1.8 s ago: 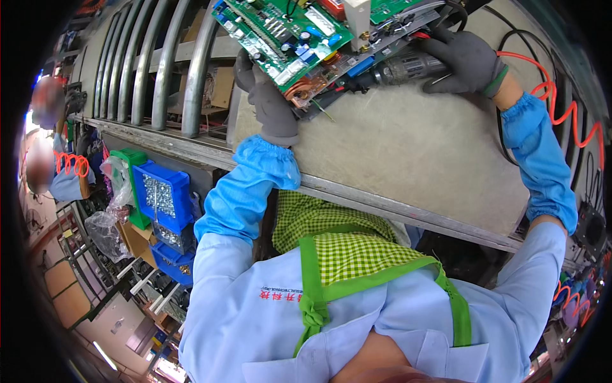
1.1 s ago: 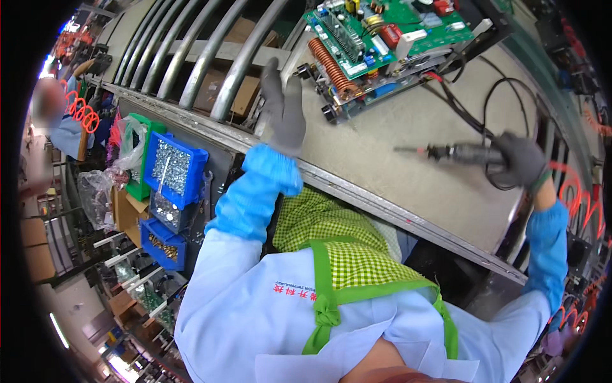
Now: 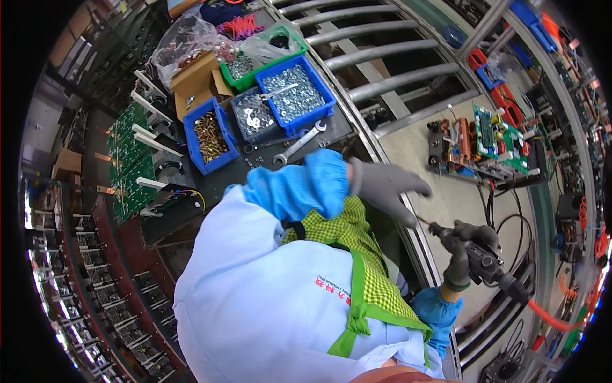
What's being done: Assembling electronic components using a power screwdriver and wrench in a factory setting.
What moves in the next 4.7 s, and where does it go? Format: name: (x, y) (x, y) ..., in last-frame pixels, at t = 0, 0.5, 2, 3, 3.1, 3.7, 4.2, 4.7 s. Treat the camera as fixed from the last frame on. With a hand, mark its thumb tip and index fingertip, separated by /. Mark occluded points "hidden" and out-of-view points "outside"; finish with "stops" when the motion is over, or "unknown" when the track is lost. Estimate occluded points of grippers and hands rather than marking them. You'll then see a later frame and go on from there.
gray pneumatic screwdriver: (478, 259) (483, 242) (485, 245) (483, 292) (481, 293) (491, 271) (492, 252) (490, 237)
left hand: (409, 219)/(423, 188) (201, 74)/(193, 73) (280, 41)/(276, 38) (444, 183)/(448, 197) (443, 186)/(445, 199) (433, 186)/(443, 178) (441, 185)/(443, 181) (441, 185)/(442, 181)
right hand: (455, 240)/(479, 230) (469, 233)/(486, 218) (458, 232)/(474, 224) (466, 290)/(498, 267) (469, 288)/(495, 267) (486, 261)/(508, 250) (486, 237)/(505, 226) (483, 219)/(500, 211)

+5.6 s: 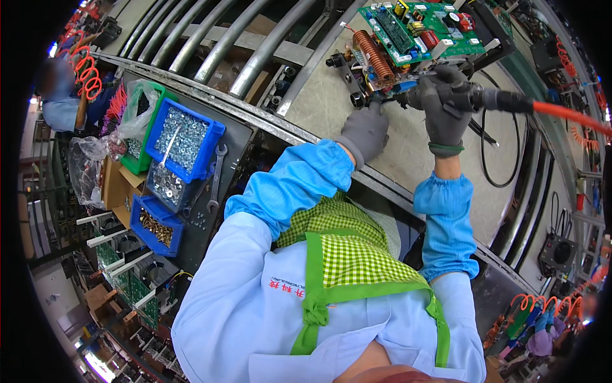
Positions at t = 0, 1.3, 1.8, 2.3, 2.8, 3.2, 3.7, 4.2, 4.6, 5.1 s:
electronic chassis with green circuit board: (413, 46) (413, 46) (413, 46) (433, 55) (434, 63) (487, 114) (495, 127) (439, 107) (421, 96) (430, 103)
gray pneumatic screwdriver: (459, 98) (505, 157) (475, 268) (465, 261) (475, 267) stops
black power cable: (495, 144) (495, 144) (495, 144) (495, 144) (495, 144) (495, 144) (495, 144) (495, 144) (480, 70) (480, 79)
left hand: (384, 136)/(378, 124) (388, 131)/(388, 121) (384, 99)/(389, 95) (372, 69)/(381, 52) (362, 93)/(353, 77) (435, 198)/(443, 173) (470, 65)/(468, 50) (380, 90)/(374, 73) (352, 76)/(346, 64) (348, 86)/(342, 70)
right hand: (422, 83)/(436, 72) (474, 140)/(490, 119) (476, 261)/(487, 255) (468, 258)/(481, 256) (405, 246)/(406, 238) (450, 211)/(453, 200) (459, 191)/(472, 191) (490, 183)/(487, 171) (515, 115)/(528, 113) (521, 110)/(526, 111)

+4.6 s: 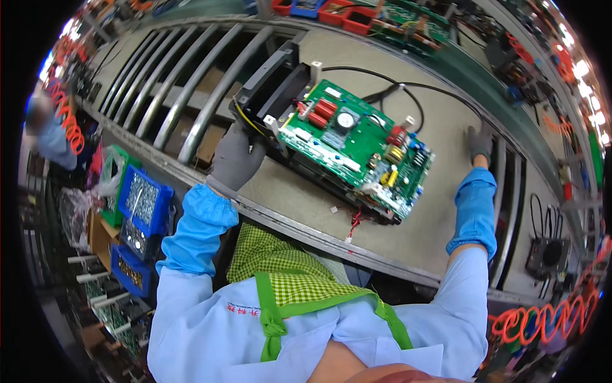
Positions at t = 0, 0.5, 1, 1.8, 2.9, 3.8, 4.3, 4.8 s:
electronic chassis with green circuit board: (337, 139) (332, 143) (343, 141) (368, 148) (381, 144) stops
silver open-end wrench: (168, 233) (168, 233) (168, 233) (168, 233) (174, 227) (340, 281) (407, 264) (415, 239)
black power cable: (406, 91) (427, 102) hidden hidden hidden hidden hidden hidden
left hand: (258, 138)/(253, 127) (255, 148)/(250, 133) (264, 141)/(258, 126) (367, 246)/(375, 231) (177, 236)/(171, 231) (343, 251)/(348, 242) (384, 206)/(387, 200) (410, 199)/(415, 190)

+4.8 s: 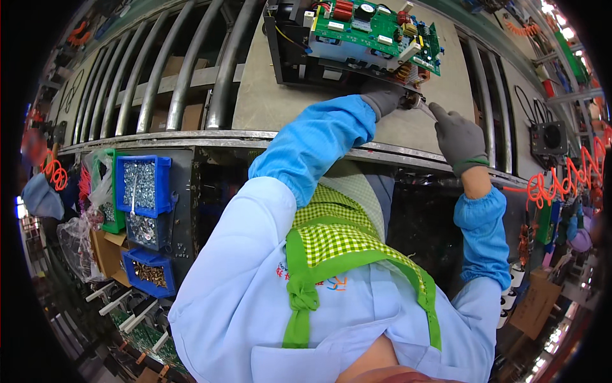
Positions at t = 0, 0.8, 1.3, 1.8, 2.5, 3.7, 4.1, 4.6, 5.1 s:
silver open-end wrench: (432, 115) (420, 111) (429, 101) (408, 122) (418, 113) (418, 106) (421, 111) (424, 88) (420, 98)
left hand: (408, 99)/(410, 91) (419, 92)/(412, 87) (417, 92)/(407, 88) (415, 90)/(406, 85) (418, 91)/(408, 88) (414, 89)/(405, 79) (411, 84)/(401, 80) stops
right hand: (443, 126)/(436, 108) (417, 139)/(424, 115) (436, 110)/(434, 105) (417, 140)/(418, 117) (415, 142)/(422, 115) (413, 135)/(423, 107) (426, 128)/(425, 109) (431, 93)/(430, 94) (424, 104)/(427, 106)

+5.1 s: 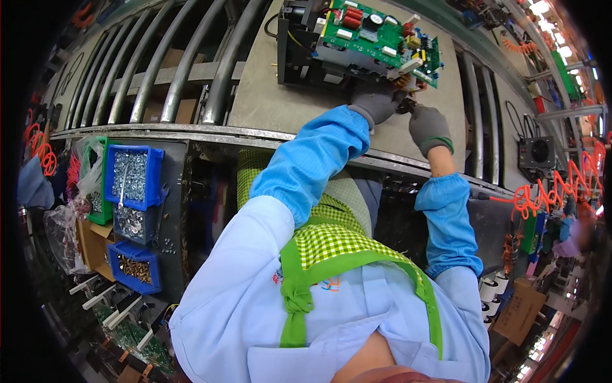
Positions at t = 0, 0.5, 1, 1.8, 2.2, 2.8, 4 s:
electronic chassis with green circuit board: (360, 50) (360, 50) (360, 50) (353, 44) (367, 38) (363, 46) (370, 42)
gray pneumatic screwdriver: (453, 193) (453, 193) (453, 193) (453, 193) (453, 193) hidden (454, 144)
silver open-end wrench: (413, 108) (414, 132) (174, 170) (169, 201) stops
left hand: (404, 96)/(393, 94) (394, 128)/(402, 107) (176, 184)/(166, 171) (283, 71)/(272, 53) (296, 38)/(286, 24) (309, 15)/(291, 12) (105, 183)/(104, 184)
right hand: (416, 114)/(418, 117) (421, 134)/(421, 134) (409, 118)/(422, 104) (398, 100)/(409, 87) (421, 84)/(424, 84) (446, 66)/(443, 71) (465, 188)/(456, 165)

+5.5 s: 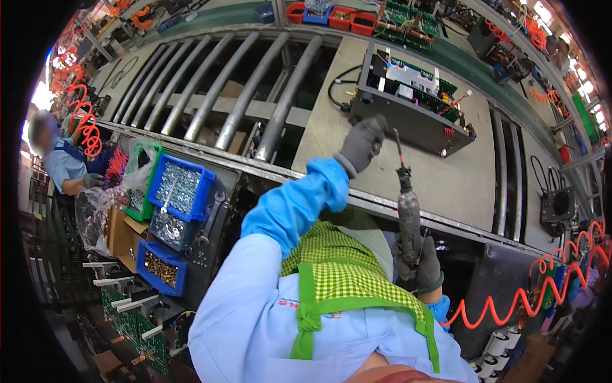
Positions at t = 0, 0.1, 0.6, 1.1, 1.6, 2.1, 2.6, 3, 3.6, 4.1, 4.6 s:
gray pneumatic screwdriver: (409, 222) (404, 222) (396, 225) (388, 214) (380, 208) (374, 194) (362, 191) (361, 192) (406, 234) (392, 226) (388, 227)
left hand: (383, 124)/(386, 133) (376, 116)/(384, 130) (380, 131)/(377, 144) (378, 77)/(394, 71) (376, 86)/(382, 85) (379, 85)/(382, 85) (379, 85)/(382, 85) (382, 78)/(385, 77) (386, 170)/(387, 161) (379, 132)/(387, 143) (374, 135)/(380, 147)
right hand: (434, 236)/(401, 237) (427, 235)/(397, 237) (413, 236)/(390, 244) (406, 223)/(381, 228) (393, 214)/(372, 222) (386, 200)/(365, 213) (372, 196)/(349, 205) (374, 201)/(351, 210) (421, 244)/(397, 246) (413, 241)/(387, 241) (409, 236)/(379, 243)

